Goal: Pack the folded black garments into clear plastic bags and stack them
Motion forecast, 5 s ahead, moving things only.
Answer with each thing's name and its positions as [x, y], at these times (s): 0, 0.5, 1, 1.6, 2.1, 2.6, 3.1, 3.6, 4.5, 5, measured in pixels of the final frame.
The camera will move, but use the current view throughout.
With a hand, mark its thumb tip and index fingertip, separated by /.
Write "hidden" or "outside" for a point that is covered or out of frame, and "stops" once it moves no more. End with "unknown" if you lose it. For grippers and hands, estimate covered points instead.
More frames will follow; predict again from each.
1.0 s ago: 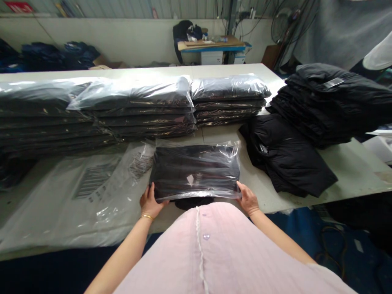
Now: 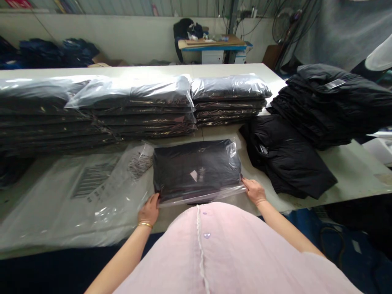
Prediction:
left hand: [158, 201]/[160, 193] [158, 211]/[164, 209] [170, 174]/[167, 176] [182, 178]/[178, 165] [180, 176]/[176, 164] [154, 195]/[154, 196] [162, 213]/[162, 211] [156, 200]/[152, 199] [182, 191]/[177, 177] [183, 197]/[179, 182]
right hand: [245, 184]/[242, 180] [254, 191]/[251, 192] [223, 161]/[224, 159] [214, 170]/[217, 157] [214, 168]/[216, 157] [182, 187]/[179, 181] [166, 199]/[165, 193] [183, 186]/[184, 181] [244, 179]/[235, 169] [247, 189]/[241, 176]

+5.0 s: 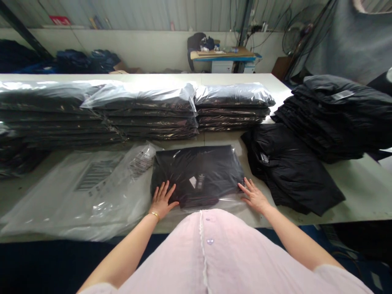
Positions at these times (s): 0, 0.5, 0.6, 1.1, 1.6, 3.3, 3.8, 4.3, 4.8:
long sheet of barcode labels: [124, 171] [124, 171] [124, 171] [124, 171] [123, 174] hidden [129, 180] [150, 177] [149, 177]
left hand: [178, 200]/[175, 184] [184, 203]/[184, 180] [184, 204]/[185, 181] [160, 192]/[159, 178] [128, 191]/[130, 185] unknown
right hand: [244, 198]/[238, 183] [209, 191]/[211, 172] [208, 193]/[210, 173] [206, 189]/[209, 172] [176, 185]/[173, 173] [175, 197]/[172, 187] [173, 197]/[172, 192] [176, 194]/[172, 187] [168, 193]/[171, 190]

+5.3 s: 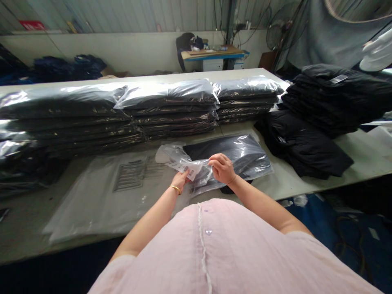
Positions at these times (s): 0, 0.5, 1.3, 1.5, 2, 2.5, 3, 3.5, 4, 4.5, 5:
long sheet of barcode labels: [185, 164] [181, 163] [180, 162] [180, 162] [179, 163] [175, 164] [171, 166] stops
small white barcode sticker: hidden [187, 176] [186, 177] [186, 177] [184, 178] [201, 155] [237, 143] [242, 161] [240, 153] [228, 151] [226, 154]
left hand: [191, 169]/[191, 170] [186, 170]/[188, 169] [184, 171]/[187, 172] stops
right hand: [212, 166]/[207, 166] [189, 172]/[190, 169] [189, 173]/[189, 171] [189, 173]/[190, 173] [188, 177]/[188, 177] [209, 154]/[209, 155] [243, 143]/[244, 144] [249, 159]/[249, 160] [247, 151]/[246, 152] [232, 148]/[235, 149] [231, 150]/[231, 151]

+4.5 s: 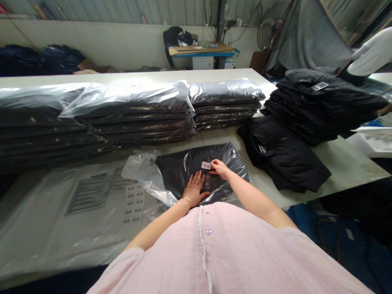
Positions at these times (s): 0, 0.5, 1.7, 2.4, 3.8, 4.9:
right hand: [208, 163]/[211, 165] [208, 165]/[207, 166] [205, 167]/[205, 168] [207, 176]/[202, 169] [228, 177]/[231, 165] [238, 167]/[238, 160]

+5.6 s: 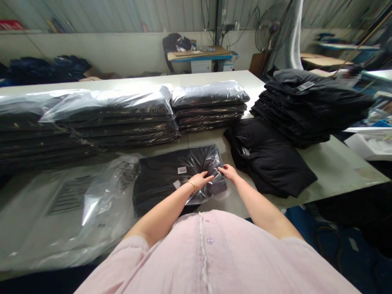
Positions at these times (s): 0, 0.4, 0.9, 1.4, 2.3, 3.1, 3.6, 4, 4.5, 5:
folded black garment in clear plastic bag: [178, 178] [173, 180] [180, 174] [176, 132] [190, 163] [191, 161] stops
left hand: [213, 178]/[208, 173] [208, 175]/[204, 171] [207, 163]/[204, 159] [171, 152]/[177, 149] [173, 192]/[176, 185] [192, 200]/[193, 189] [187, 211]/[192, 199] [186, 202]/[192, 198] [187, 163]/[191, 161] [190, 180]/[193, 180]
right hand: [217, 167]/[219, 168] [212, 162]/[208, 167] [193, 196]/[193, 185] [218, 153]/[218, 142] [210, 180]/[209, 177] [200, 185]/[196, 182] [202, 181]/[197, 180] [204, 172]/[199, 171] stops

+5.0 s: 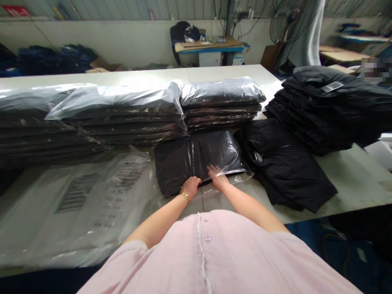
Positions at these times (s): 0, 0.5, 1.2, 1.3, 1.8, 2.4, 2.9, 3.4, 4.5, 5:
folded black garment in clear plastic bag: [198, 162] [198, 163] [196, 170] [196, 172] [195, 171] [195, 171] [196, 170] [197, 170] stops
left hand: [198, 184]/[201, 184] [199, 193]/[202, 185] [188, 197]/[192, 194] [185, 198]/[190, 195] [186, 198]/[190, 196] [189, 194]/[188, 196] [189, 192]/[189, 196] [190, 192]/[190, 195] [196, 190]/[192, 194] [191, 204]/[194, 197]
right hand: [213, 177]/[207, 175] [212, 196]/[209, 183] [202, 203]/[201, 202] [207, 203]/[204, 195] [215, 205]/[213, 198] [212, 204]/[208, 200] [244, 205]/[242, 204] [252, 196]/[249, 198] [256, 194]/[252, 190] [237, 206]/[238, 205]

